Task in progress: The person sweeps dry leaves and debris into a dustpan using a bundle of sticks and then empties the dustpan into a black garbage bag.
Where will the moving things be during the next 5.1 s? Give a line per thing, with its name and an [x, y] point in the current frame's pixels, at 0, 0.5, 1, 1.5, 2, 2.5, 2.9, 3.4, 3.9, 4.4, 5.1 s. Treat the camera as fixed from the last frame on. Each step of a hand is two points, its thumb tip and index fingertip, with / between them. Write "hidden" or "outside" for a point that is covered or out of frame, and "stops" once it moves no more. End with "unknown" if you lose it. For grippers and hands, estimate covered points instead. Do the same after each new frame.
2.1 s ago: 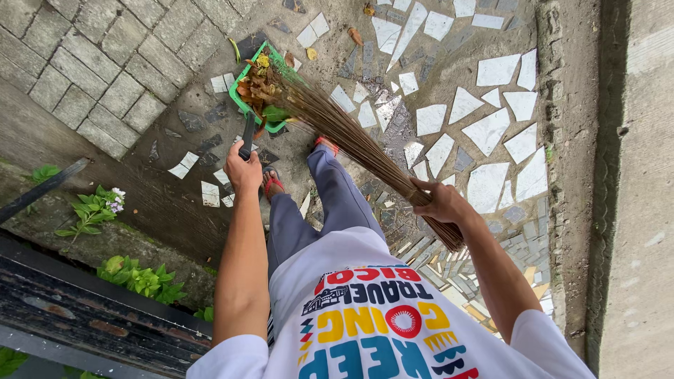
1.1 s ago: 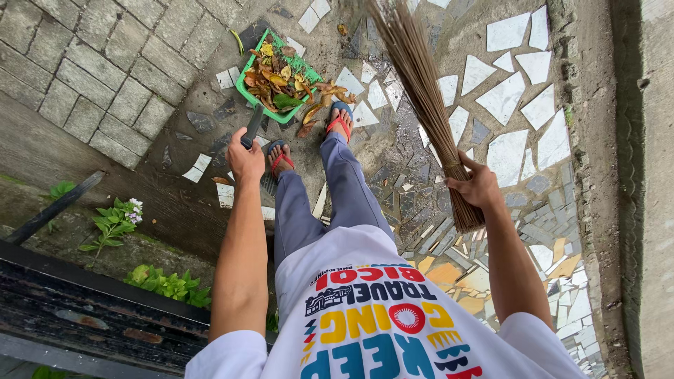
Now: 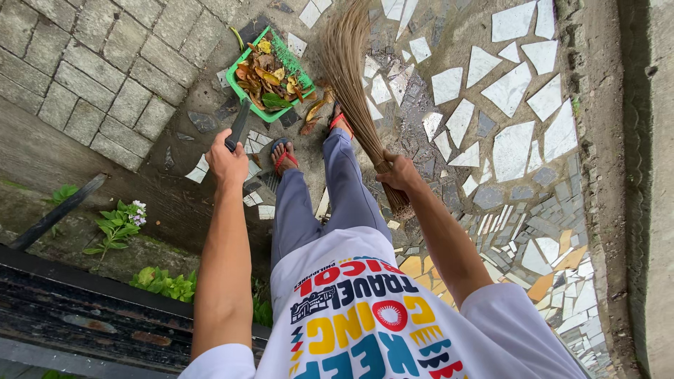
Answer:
green long-handled dustpan: [266, 78] [265, 76] [261, 86] [240, 103] [222, 115] [226, 114] [227, 116] [206, 118] [180, 132] [184, 149] [231, 168]
stick bundle broom: [358, 111] [424, 73] [348, 124] [401, 120] [303, 175] [321, 170] [328, 194] [266, 186] [311, 166] [245, 22] [289, 91]
pile of dry leaves: [268, 78] [266, 75] [254, 89] [241, 101] [224, 113] [230, 113] [229, 114] [209, 117] [181, 129] [183, 146] [229, 167]
left hand: [240, 143]/[229, 130] [241, 147]/[229, 134] [252, 156]/[240, 149] [213, 170]/[202, 158] [208, 166]/[200, 151] [195, 165]/[190, 150] [191, 160]/[185, 144] [182, 161]/[175, 146] [159, 189]/[148, 178] [215, 218]/[203, 215] [272, 204]/[260, 205]
right hand: [378, 176]/[388, 149] [436, 142]/[450, 105] [410, 174]/[399, 140] [398, 183]/[414, 163] [326, 234]/[333, 213] [318, 215]/[334, 199] [339, 262]/[347, 237] [274, 225]/[273, 222] [332, 219]/[336, 203] [292, 76]/[289, 30] [365, 94]/[343, 63]

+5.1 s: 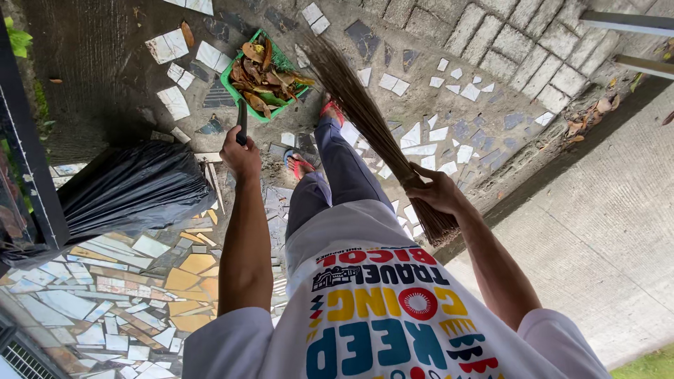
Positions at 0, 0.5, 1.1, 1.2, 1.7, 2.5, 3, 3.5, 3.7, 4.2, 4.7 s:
green long-handled dustpan: [262, 80] [245, 100] [236, 125] [233, 129] [222, 151] [216, 155] [219, 151] [218, 155] [218, 160] [216, 173] [229, 218]
stick bundle broom: [374, 126] [316, 147] [345, 157] [328, 151] [300, 213] [258, 122] [269, 77] [279, 72] [274, 105] [246, 134] [268, 172]
pile of dry leaves: [262, 77] [246, 97] [236, 122] [233, 127] [221, 149] [214, 155] [217, 151] [215, 154] [216, 160] [215, 173] [228, 218]
left hand: [248, 139]/[239, 128] [224, 161]/[214, 149] [222, 180]/[212, 171] [222, 186]/[212, 178] [227, 200]/[218, 195] [248, 212]/[242, 214] [249, 209]/[242, 211] [249, 220]/[242, 220] [251, 228]/[245, 227] [253, 233]/[248, 231] [264, 251]/[260, 252]
right hand: [406, 193]/[410, 162] [323, 179]/[320, 181] [354, 195]/[352, 187] [332, 193]/[334, 182] [337, 264]/[330, 247] [315, 141]/[300, 108] [324, 121]/[318, 87] [340, 122]/[330, 91] [312, 146]/[315, 138] [289, 153]/[288, 138] [320, 181]/[301, 154]

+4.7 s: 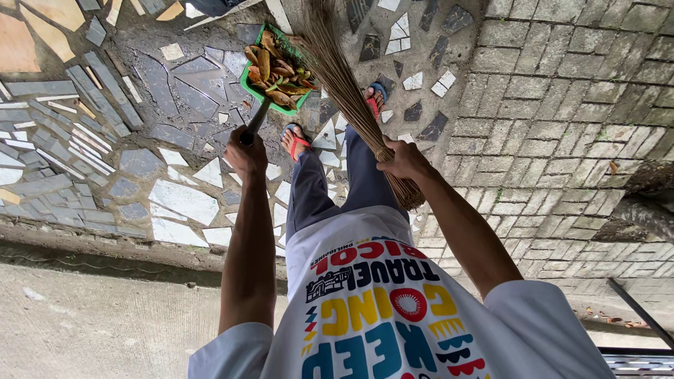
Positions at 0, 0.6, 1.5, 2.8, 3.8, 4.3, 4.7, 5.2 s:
green long-handled dustpan: [278, 73] [268, 87] [241, 113] [233, 157] [284, 204] [282, 207] [284, 209] [286, 217]
stick bundle broom: [356, 105] [351, 139] [339, 178] [341, 138] [367, 188] [290, 169] [346, 208] [343, 215]
pile of dry leaves: [277, 72] [266, 87] [241, 112] [231, 158] [284, 204] [281, 207] [283, 209] [286, 218]
left hand: [253, 135]/[246, 129] [255, 133]/[251, 127] [217, 170]/[218, 158] [239, 235]/[236, 225] [299, 248]/[296, 240] [306, 254]/[303, 248] [310, 246]/[308, 242] [319, 247]/[317, 247]
right hand: [380, 167]/[389, 134] [346, 185]/[350, 175] [343, 232]/[348, 210] [380, 195]/[383, 160] [425, 235]/[416, 202] [332, 196]/[319, 166] [419, 243]/[399, 209] [391, 244]/[383, 217]

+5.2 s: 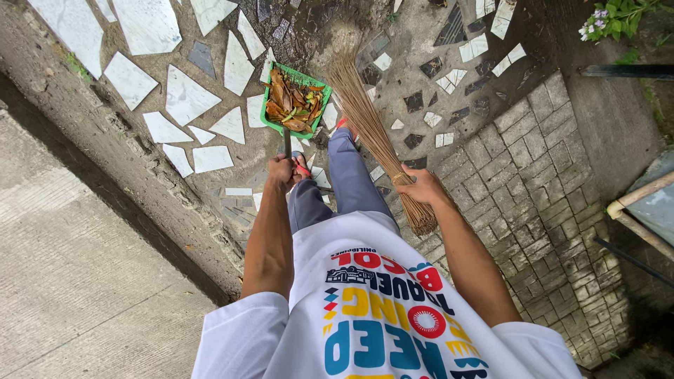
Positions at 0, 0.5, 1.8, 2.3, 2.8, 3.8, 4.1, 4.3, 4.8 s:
green long-handled dustpan: [294, 102] [299, 100] outside outside outside outside outside outside outside
stick bundle broom: [374, 135] [448, 162] outside outside outside outside outside outside outside
pile of dry leaves: [293, 102] [298, 100] outside outside outside outside outside outside outside
left hand: [293, 161]/[293, 159] [291, 166]/[287, 156] outside outside outside outside outside outside outside
right hand: [401, 190]/[408, 164] [437, 205]/[449, 189] outside outside outside outside outside outside outside

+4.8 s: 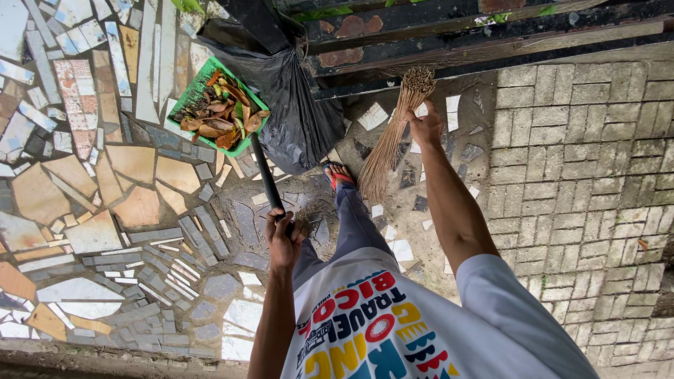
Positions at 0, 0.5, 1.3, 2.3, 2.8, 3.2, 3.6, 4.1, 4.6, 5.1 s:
green long-handled dustpan: [220, 108] [215, 114] [177, 171] [277, 134] [279, 133] [281, 154] [279, 151] [299, 149] [280, 146] [262, 143]
stick bundle broom: [396, 128] [378, 130] [338, 170] stops
black garbage bag: [286, 100] [286, 100] [286, 100] [286, 100] [278, 65] [289, 84] [289, 86] [278, 78] [275, 72] [270, 67]
pile of dry leaves: [222, 112] [218, 117] [180, 173] [277, 139] [275, 140] [277, 159] [275, 158] [295, 157] [278, 153] [263, 145]
left hand: [287, 216]/[282, 212] [283, 222]/[279, 219] [249, 311]/[244, 308] [211, 143]/[214, 138] [246, 81]/[250, 49] [247, 80]/[250, 75] [224, 107]/[228, 77] [231, 95]/[232, 90] [215, 122]/[228, 92] [223, 133]/[230, 88]
right hand: [406, 110]/[426, 98] [380, 110]/[408, 97] [235, 208]/[244, 209] [303, 224]/[304, 223] [244, 234]/[251, 228] [229, 247]/[238, 240] [228, 251]/[238, 242] [238, 250]/[247, 242] [237, 246]/[239, 245] [242, 229]/[247, 227]

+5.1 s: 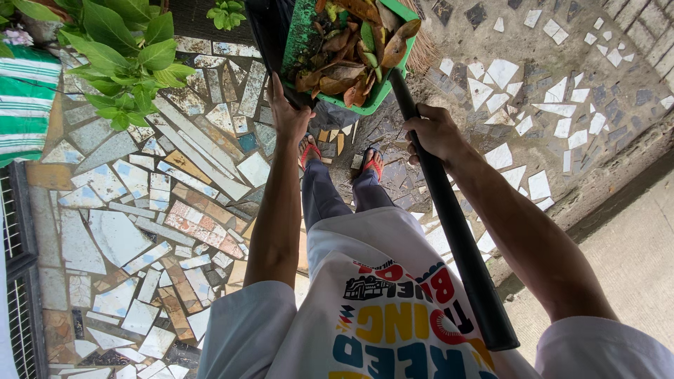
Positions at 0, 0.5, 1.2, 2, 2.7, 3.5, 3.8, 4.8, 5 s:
green long-handled dustpan: [348, 51] [316, 57] [300, 65] [303, 70] [288, 66] [296, 50] [300, 53] [301, 41] [304, 48]
black garbage bag: [271, 40] [258, 38] [259, 60] [260, 61] [268, 55] [266, 46] [266, 49] [273, 45] [275, 52]
pile of dry leaves: [350, 51] [311, 56] [290, 62] [283, 68] [272, 54] [251, 58] hidden hidden hidden
left hand: [304, 108]/[275, 71] [301, 114]/[268, 75] [286, 117]/[254, 78] [307, 113]/[261, 79] [293, 107]/[286, 97] [285, 113]/[274, 105] [284, 119]/[271, 108] [296, 134]/[273, 119] [293, 130]/[270, 114]
right hand: [404, 125]/[403, 124] [341, 111]/[351, 102] [292, 127]/[292, 123] [275, 124]/[277, 119] [222, 101]/[226, 100] [200, 131]/[210, 122] [203, 128]/[211, 120] [176, 132]/[192, 123] [184, 133]/[199, 126]

